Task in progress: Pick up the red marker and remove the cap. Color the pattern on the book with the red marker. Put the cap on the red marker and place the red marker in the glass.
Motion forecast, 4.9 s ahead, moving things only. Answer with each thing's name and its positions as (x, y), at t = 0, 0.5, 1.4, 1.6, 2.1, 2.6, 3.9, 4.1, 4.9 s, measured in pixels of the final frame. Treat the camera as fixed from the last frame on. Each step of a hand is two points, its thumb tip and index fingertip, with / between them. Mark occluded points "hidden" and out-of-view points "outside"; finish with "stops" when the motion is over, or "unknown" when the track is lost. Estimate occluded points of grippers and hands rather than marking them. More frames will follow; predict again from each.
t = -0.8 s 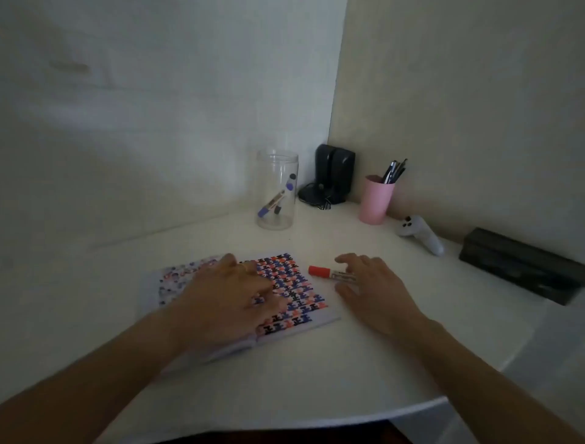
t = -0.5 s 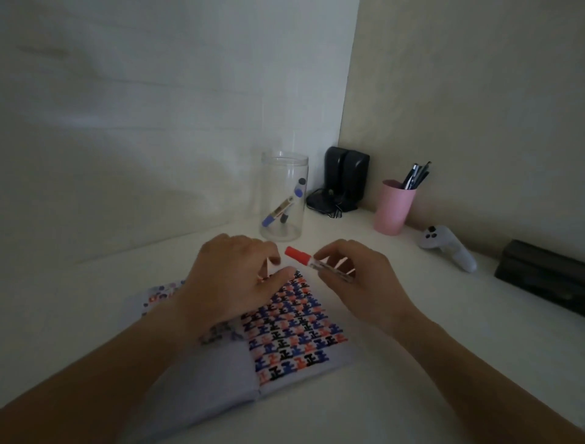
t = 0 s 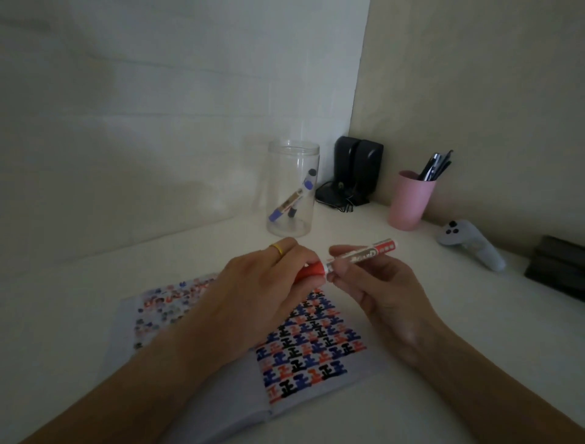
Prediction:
red marker: (356, 256) (356, 260) (407, 309) (411, 322) (408, 323) (410, 323) (401, 270) (379, 255) (343, 258)
red marker cap: (312, 271) (320, 280) (305, 306) (307, 324) (308, 326) (308, 325) (309, 325) (310, 322) (300, 276)
left hand: (325, 278)/(317, 263) (327, 268)/(307, 304) (316, 310)/(309, 295) (321, 330)/(311, 315) (322, 332)/(314, 316) (321, 332)/(312, 319) (320, 328)/(307, 320) (320, 327)/(311, 315) (304, 282)/(293, 274)
right hand: (341, 269)/(330, 257) (334, 262)/(324, 278) (374, 325)/(370, 322) (377, 336)/(377, 339) (372, 339)/(373, 343) (376, 340)/(376, 344) (368, 280)/(366, 284) (353, 253)/(356, 244) (332, 263)/(336, 254)

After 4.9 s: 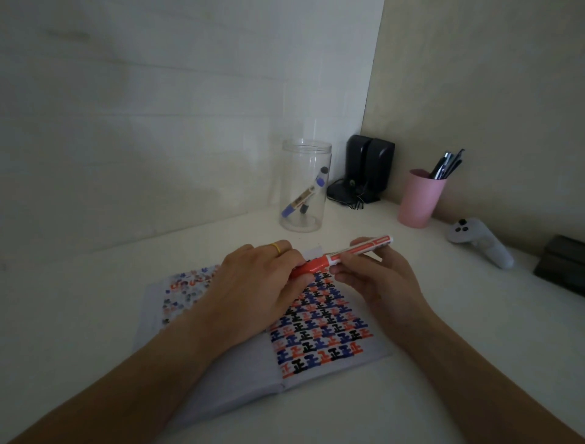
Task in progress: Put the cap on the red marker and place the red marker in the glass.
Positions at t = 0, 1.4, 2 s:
red marker: (352, 251) (339, 109) (298, 176)
red marker cap: (312, 266) (302, 136) (277, 189)
left hand: (316, 271)/(305, 265) (262, 235)/(258, 243) (261, 244)/(261, 245)
right hand: (341, 256)/(346, 248) (338, 113)/(367, 79) (324, 137)/(324, 137)

